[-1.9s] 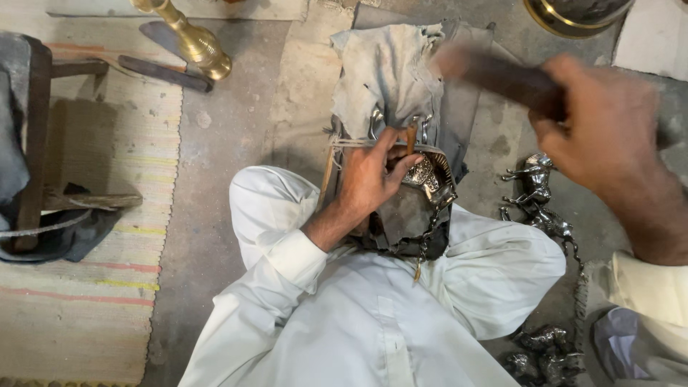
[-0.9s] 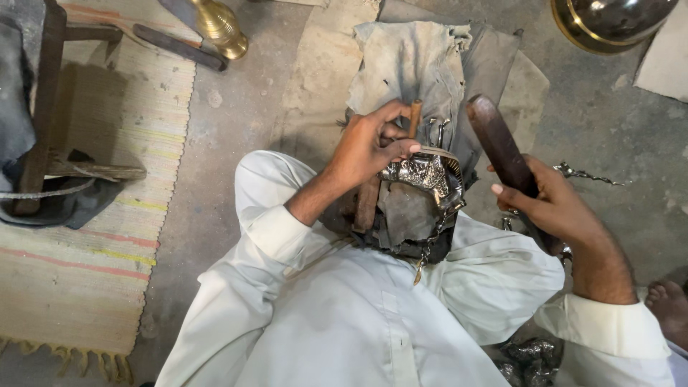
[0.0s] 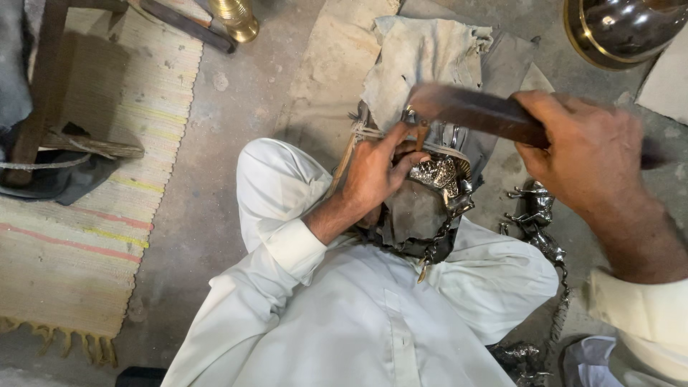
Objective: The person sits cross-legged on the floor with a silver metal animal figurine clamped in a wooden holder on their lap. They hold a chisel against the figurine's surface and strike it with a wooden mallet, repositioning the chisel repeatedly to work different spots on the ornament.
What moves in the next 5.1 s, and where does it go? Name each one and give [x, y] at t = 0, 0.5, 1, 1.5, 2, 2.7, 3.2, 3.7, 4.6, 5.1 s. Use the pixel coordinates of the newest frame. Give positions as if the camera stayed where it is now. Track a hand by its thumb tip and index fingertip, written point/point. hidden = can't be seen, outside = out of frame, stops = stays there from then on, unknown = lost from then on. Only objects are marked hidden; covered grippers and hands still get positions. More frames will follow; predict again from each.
dark wooden mallet stick: [527, 123] [546, 123] [555, 114] [541, 131] [543, 111] [542, 107] [544, 125] [552, 123] [557, 117] [559, 98]
small brown chisel: [420, 138] [424, 138] [421, 139] [420, 133] [422, 132] [421, 133] [406, 123] [429, 130] [430, 135] [426, 130]
left hand: [424, 155]/[413, 127] [426, 156]/[418, 128] [424, 156]/[417, 128] [425, 154]/[416, 125] [425, 152]/[414, 129] [426, 150]/[415, 124] [416, 139]/[403, 117] [430, 152]/[423, 119] stops
right hand: [521, 145]/[518, 107] [551, 142]/[549, 111] [550, 131]/[563, 106] [538, 151]/[541, 122] [547, 132]/[534, 93] [548, 132]/[542, 103] [546, 143]/[545, 116] [542, 140]/[548, 106] [557, 133]/[560, 105] [548, 118]/[559, 82]

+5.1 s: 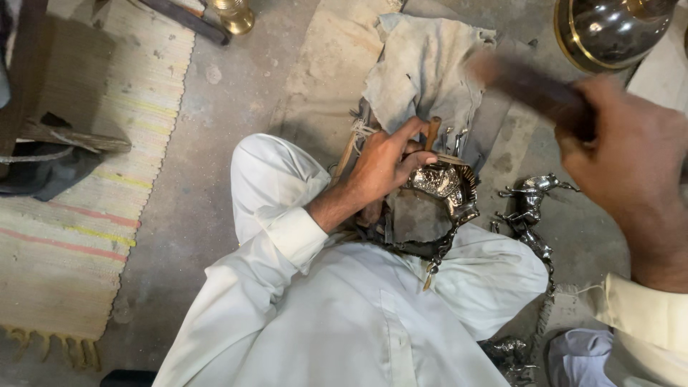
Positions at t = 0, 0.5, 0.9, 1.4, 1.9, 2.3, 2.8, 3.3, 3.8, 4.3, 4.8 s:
dark wooden mallet stick: [570, 112] [543, 157] [553, 162] [560, 160] [574, 168] [593, 149] [541, 187] [547, 199] [560, 200] [608, 197] [519, 215]
small brown chisel: [431, 137] [434, 129] [454, 149] [459, 152] [459, 152] [457, 148] [472, 161] [475, 165] [476, 168] [478, 165] [481, 175]
left hand: [433, 157]/[426, 128] [432, 152]/[431, 123] [446, 169]/[456, 136] [449, 171]/[459, 142] [448, 173]/[458, 145] [449, 168]/[459, 139] [457, 181]/[475, 153] [459, 186]/[475, 160] [456, 188]/[481, 162] [459, 186]/[479, 159] [461, 191]/[490, 166]
right hand: [557, 131]/[570, 95] [519, 181]/[541, 164] [527, 172]/[548, 161] [554, 171]/[565, 164] [569, 177]/[579, 161] [566, 173]/[580, 156] [525, 198]/[542, 189] [541, 202]/[558, 199] [550, 204]/[567, 193] [565, 208]/[583, 197] [500, 226]/[513, 218]

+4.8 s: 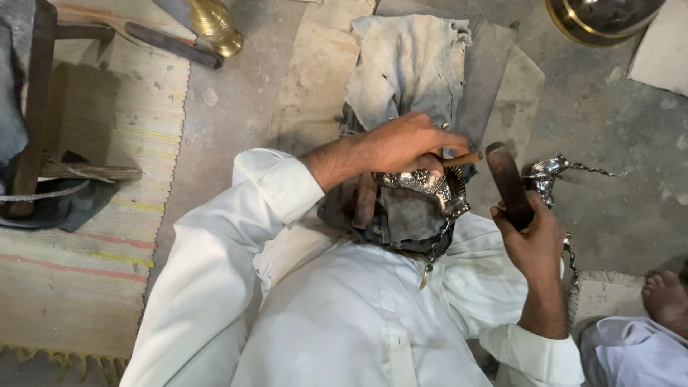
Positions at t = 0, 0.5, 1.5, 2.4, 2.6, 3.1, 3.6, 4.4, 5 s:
dark wooden mallet stick: [514, 199] [536, 195] [550, 197] [594, 196] [539, 219] [514, 195] [527, 147] [538, 130] [543, 126]
small brown chisel: [461, 160] [460, 161] [461, 163] [465, 170] [464, 162] [406, 151] [406, 166] [407, 161] [405, 160]
left hand: [443, 178]/[469, 150] [445, 179]/[465, 152] [442, 180]/[469, 153] [446, 183]/[465, 165] [447, 179]/[459, 157] [421, 168]/[404, 151] [424, 174]/[404, 165] [421, 171]/[403, 154] [420, 170]/[403, 159]
right hand: [495, 211]/[509, 203] [532, 202]/[545, 190] [540, 200]/[556, 181] [546, 205]/[561, 197] [535, 229]/[543, 202] [492, 215]/[499, 198] [522, 159]/[513, 130] [534, 143]/[519, 115] [545, 128]/[520, 107]

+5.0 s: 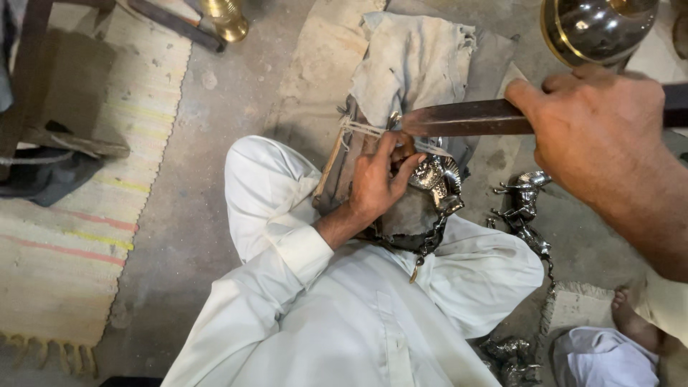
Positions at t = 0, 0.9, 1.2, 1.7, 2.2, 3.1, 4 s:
dark wooden mallet stick: [548, 114] [483, 234] [456, 250] [461, 250] [518, 184] [526, 136] [543, 140]
small brown chisel: [407, 145] [357, 133] [379, 141] [407, 155] stops
left hand: [422, 156]/[405, 144] [370, 150]/[363, 126] [387, 163]/[386, 138] [414, 174]/[409, 146] [416, 173]/[401, 152] [415, 168]/[400, 145] [416, 169]/[404, 150]
right hand: [550, 116]/[528, 94] [462, 231]/[467, 223] [436, 241]/[438, 234] [443, 241]/[443, 229] [502, 196]/[519, 180] [530, 147]/[522, 120] [545, 149]/[536, 124]

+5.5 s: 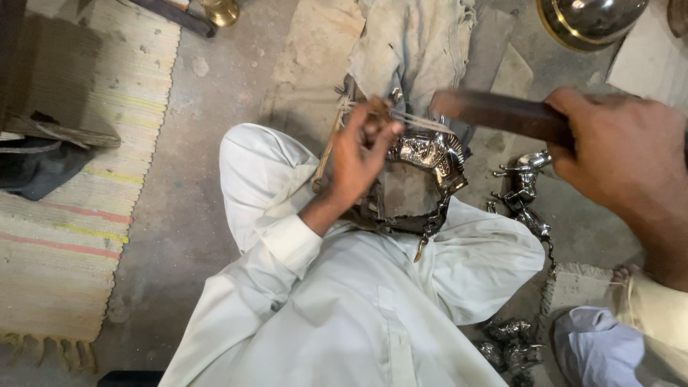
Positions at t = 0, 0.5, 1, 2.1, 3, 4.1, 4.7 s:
dark wooden mallet stick: [559, 125] [535, 154] [560, 128] [570, 133] [566, 134] [554, 152] [563, 144]
small brown chisel: [382, 112] [423, 135] [423, 135] [426, 138] [430, 139] [432, 136] [430, 144]
left hand: [396, 126]/[386, 105] [422, 152]/[421, 122] [423, 153]/[418, 125] [424, 152]/[426, 123] [418, 153]/[427, 126] [420, 149]/[435, 129] [420, 156]/[436, 130]
right hand: [549, 146]/[555, 116] [513, 167]/[533, 151] [549, 146]/[552, 121] [556, 138]/[565, 124] [554, 142]/[563, 126] [549, 159]/[556, 147] [538, 154]/[559, 137]

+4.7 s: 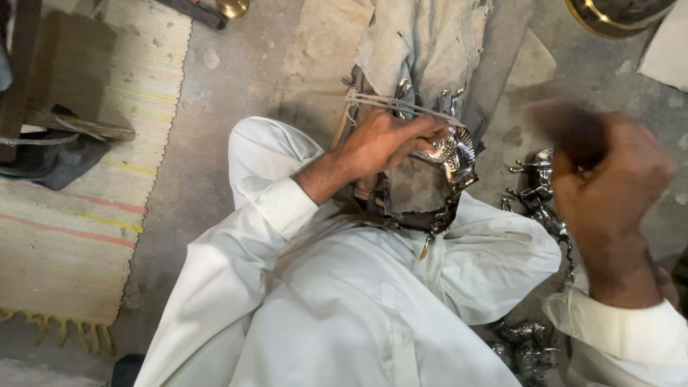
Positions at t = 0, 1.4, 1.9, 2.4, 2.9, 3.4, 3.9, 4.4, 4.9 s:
dark wooden mallet stick: [583, 138] [577, 153] [595, 152] [605, 159] [550, 173] [568, 168] [557, 172] [561, 164] [590, 178]
small brown chisel: [436, 137] [442, 135] [446, 137] [445, 139] [446, 141] [445, 136] [447, 136] stops
left hand: [426, 150]/[443, 121] [423, 143]/[447, 121] [416, 144]/[455, 122] [411, 145]/[457, 124] [413, 139]/[457, 128] [418, 139]/[458, 125] [419, 137]/[456, 124] [424, 140]/[462, 124] [419, 138]/[463, 124]
right hand: [554, 148]/[578, 129] [562, 159]/[580, 141] [566, 158]/[577, 153] [553, 159]/[575, 145] [556, 179]/[562, 168] [539, 164]/[565, 158] [547, 182]/[556, 154] [553, 173]/[571, 146] [553, 177]/[571, 154]

